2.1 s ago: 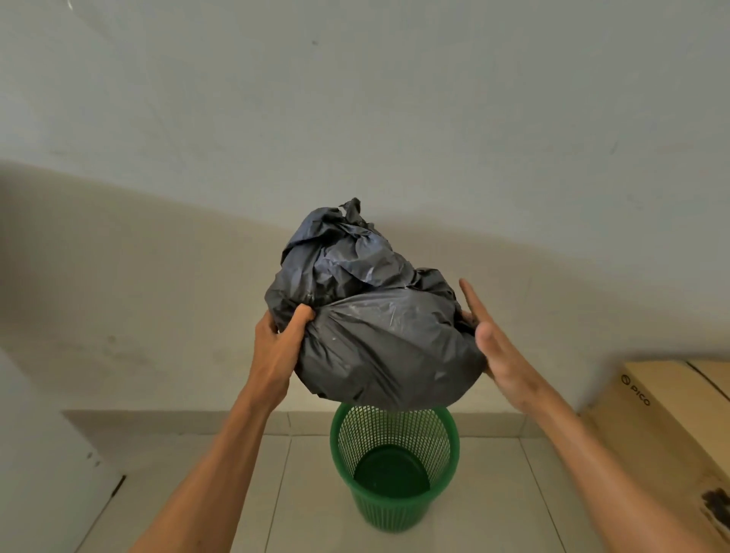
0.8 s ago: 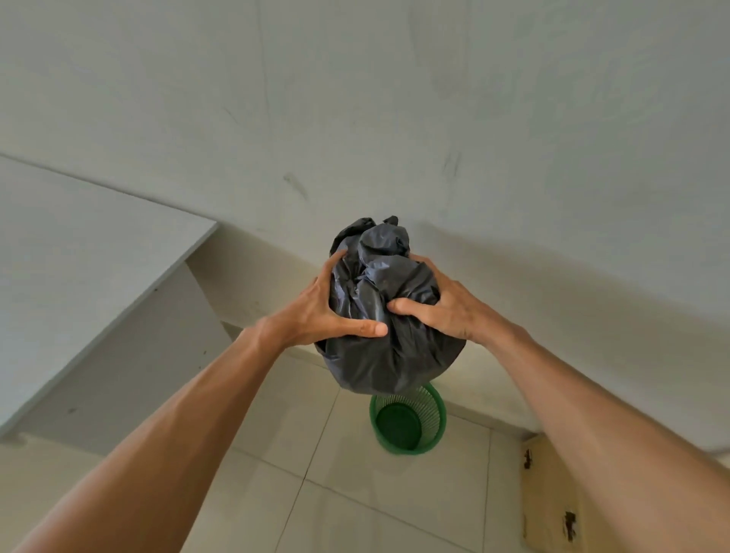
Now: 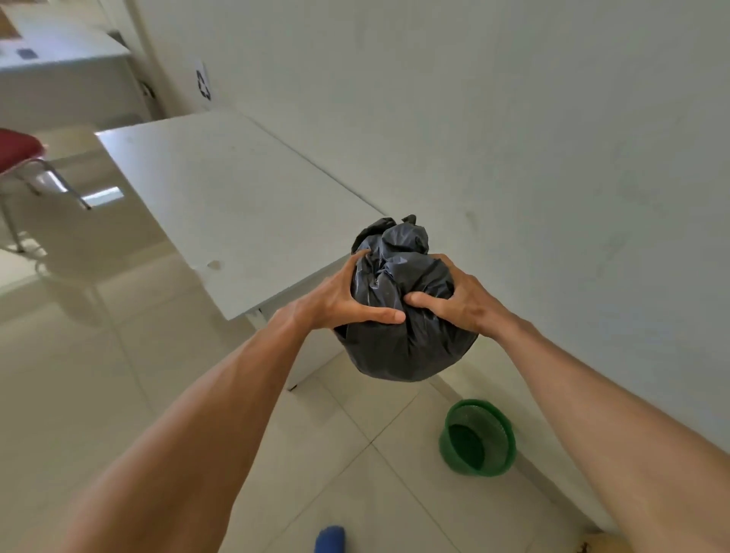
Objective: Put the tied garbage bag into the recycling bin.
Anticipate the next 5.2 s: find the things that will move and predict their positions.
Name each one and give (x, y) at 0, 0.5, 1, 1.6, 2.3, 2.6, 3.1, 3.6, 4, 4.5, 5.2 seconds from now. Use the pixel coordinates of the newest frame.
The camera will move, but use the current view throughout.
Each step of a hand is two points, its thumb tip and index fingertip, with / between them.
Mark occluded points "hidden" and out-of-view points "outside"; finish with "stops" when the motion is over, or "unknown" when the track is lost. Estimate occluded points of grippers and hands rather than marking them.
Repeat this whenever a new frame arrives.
tied dark gray garbage bag: (403, 304) (130, 350) outside outside outside outside (3, 72) (54, 59) (119, 70) (170, 106) (200, 151)
left hand: (401, 316)/(374, 251) (111, 357)/(98, 301) outside outside outside outside outside (46, 40)/(56, 49) (114, 54)/(125, 58) (159, 101)/(172, 94) (184, 153)/(197, 143)
right hand: (405, 295)/(418, 260) (125, 336)/(150, 294) outside outside outside outside (2, 47)/(16, 59) (50, 37)/(65, 49) (110, 50)/(133, 65) (160, 101)/(180, 102) (187, 155)/(202, 148)

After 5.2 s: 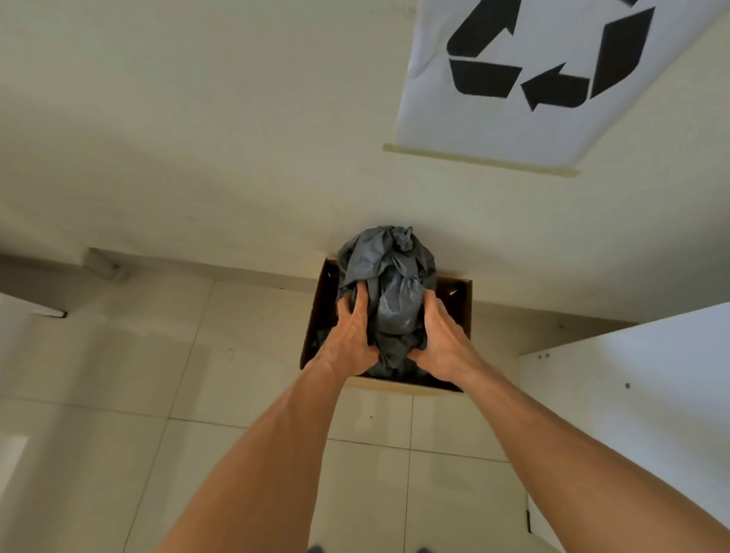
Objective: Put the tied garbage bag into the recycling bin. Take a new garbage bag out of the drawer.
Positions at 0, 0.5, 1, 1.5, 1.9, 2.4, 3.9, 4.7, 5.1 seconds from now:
tied dark gray garbage bag: (389, 299) (413, 345) (413, 345) (413, 345) (413, 345) (413, 345) hidden hidden hidden
left hand: (378, 350)/(362, 280) (397, 353)/(376, 301) (508, 238)/(463, 138) unknown
right hand: (400, 354)/(413, 292) (418, 350)/(428, 309) (569, 222)/(561, 168) unknown

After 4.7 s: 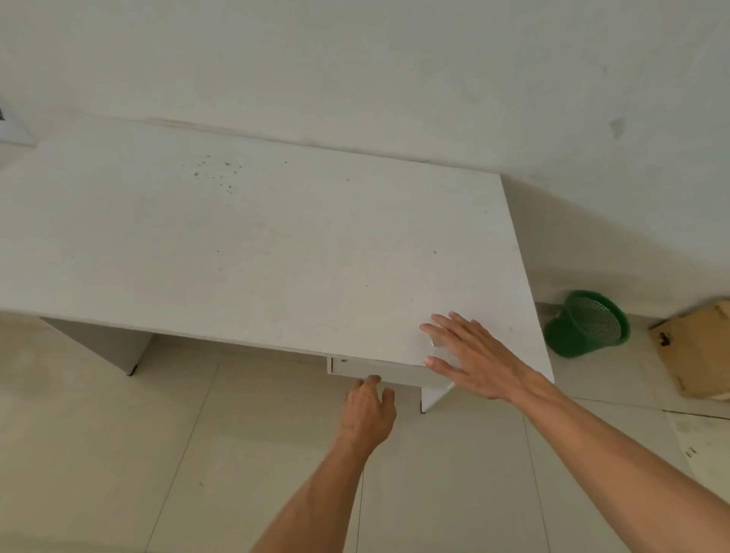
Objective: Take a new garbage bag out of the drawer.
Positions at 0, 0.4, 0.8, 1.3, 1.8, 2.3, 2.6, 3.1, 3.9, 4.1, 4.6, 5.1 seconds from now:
white desk drawer: hidden (397, 372) (397, 372) (400, 366) (406, 419) (405, 451) (404, 452) (404, 456) (401, 459) (400, 456) (402, 442) (408, 423)
empty dark gray garbage bag: hidden hidden hidden hidden (403, 417) (403, 417) (403, 417) (408, 400) (404, 403) (412, 407) (438, 399) (435, 359)
left hand: (388, 387)/(378, 377) (398, 365)/(390, 367) (406, 358)/(414, 370) (407, 352)/(419, 363) (403, 413)/(411, 423) (401, 454)/(410, 463) (402, 454)/(410, 461) (402, 456)/(410, 464) (399, 456)/(407, 470) (396, 453)/(406, 465) (403, 446)/(413, 458) (405, 418)/(415, 429)
right hand: (428, 359)/(423, 324) (430, 370)/(419, 334) (430, 370)/(417, 338) (430, 372)/(419, 335) (429, 372)/(416, 338) (428, 377)/(421, 345) (421, 445)/(410, 400) (421, 430)/(422, 388) (426, 415)/(420, 414) (427, 421)/(422, 384) (454, 415)/(454, 394) (435, 369)/(443, 344)

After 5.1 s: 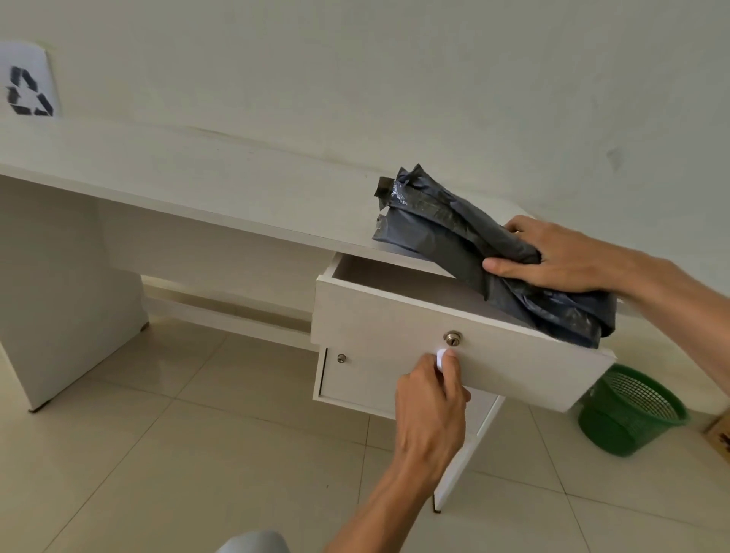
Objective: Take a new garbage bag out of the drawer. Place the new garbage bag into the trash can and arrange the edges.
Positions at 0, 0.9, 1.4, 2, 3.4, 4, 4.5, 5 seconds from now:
white desk drawer: (456, 331) (437, 298) (422, 300) hidden hidden hidden hidden hidden
empty dark gray garbage bag: (488, 253) (484, 246) (475, 245) (524, 202) outside outside outside outside
left hand: (447, 348)/(460, 384) (446, 295)/(455, 324) (447, 292)/(455, 316) (503, 234)/(513, 261) outside outside outside (704, 370)/(665, 355)
right hand: (489, 264)/(493, 252) (488, 256)/(493, 266) (485, 257)/(476, 251) (526, 206)/(530, 229) outside outside outside (723, 334)/outside

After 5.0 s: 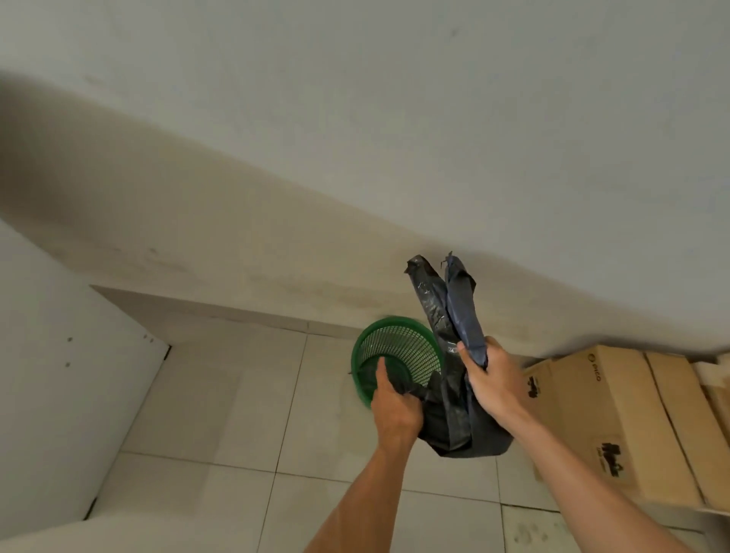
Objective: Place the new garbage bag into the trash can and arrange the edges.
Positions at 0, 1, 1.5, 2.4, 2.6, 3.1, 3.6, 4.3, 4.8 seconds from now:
empty dark gray garbage bag: (454, 371) (439, 361) (453, 361) (437, 356) (423, 363) (380, 357) (385, 369) (380, 373) (390, 384)
left hand: (405, 400)/(381, 361) (382, 404)/(378, 393) (389, 408)/(382, 393) (378, 401)/(368, 398) (375, 375)/(375, 383) (363, 311)/(365, 301) (355, 317)/(329, 317) (397, 326)/(380, 331) (403, 355)/(389, 356)
right hand: (458, 346)/(466, 360) (442, 354)/(441, 362) (455, 359)/(456, 360) (436, 356)/(444, 358) (425, 350)/(432, 350) (389, 354)/(387, 344) (405, 377)/(402, 371) (392, 393)/(396, 372) (414, 288)/(415, 284)

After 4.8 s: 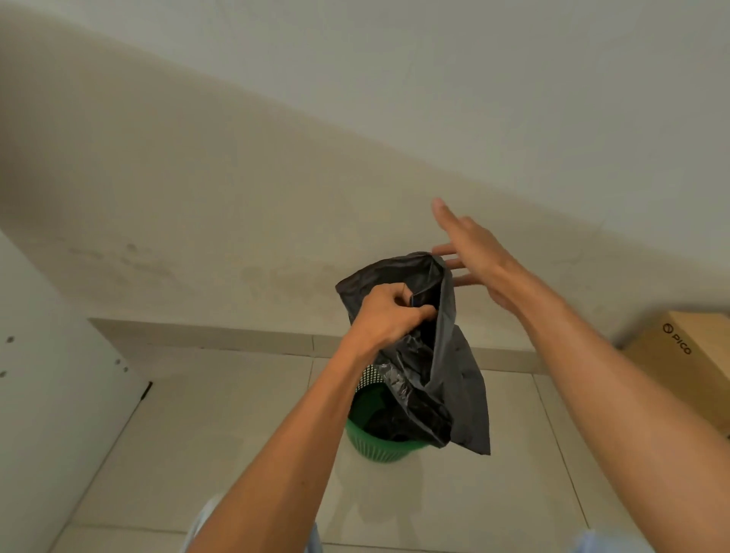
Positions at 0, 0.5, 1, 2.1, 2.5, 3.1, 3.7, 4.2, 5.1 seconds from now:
empty dark gray garbage bag: (422, 351) (410, 341) (407, 336) (394, 386) (406, 405) (398, 379) (398, 389) (395, 402) (392, 407)
left hand: (433, 310)/(414, 312) (383, 299)/(373, 305) (317, 317)/(335, 302) (371, 333)/(389, 314) (371, 406)/(358, 351) (355, 338)/(343, 326) (361, 361)/(341, 363) (335, 355)/(344, 377) (342, 439)/(347, 394)
right hand: (435, 201)/(434, 226) (440, 247)/(441, 258) (496, 302)/(483, 300) (411, 340)/(404, 341) (414, 388)/(424, 320) (424, 334)/(428, 301) (419, 356)/(437, 374) (444, 372)/(442, 385) (438, 450)/(435, 392)

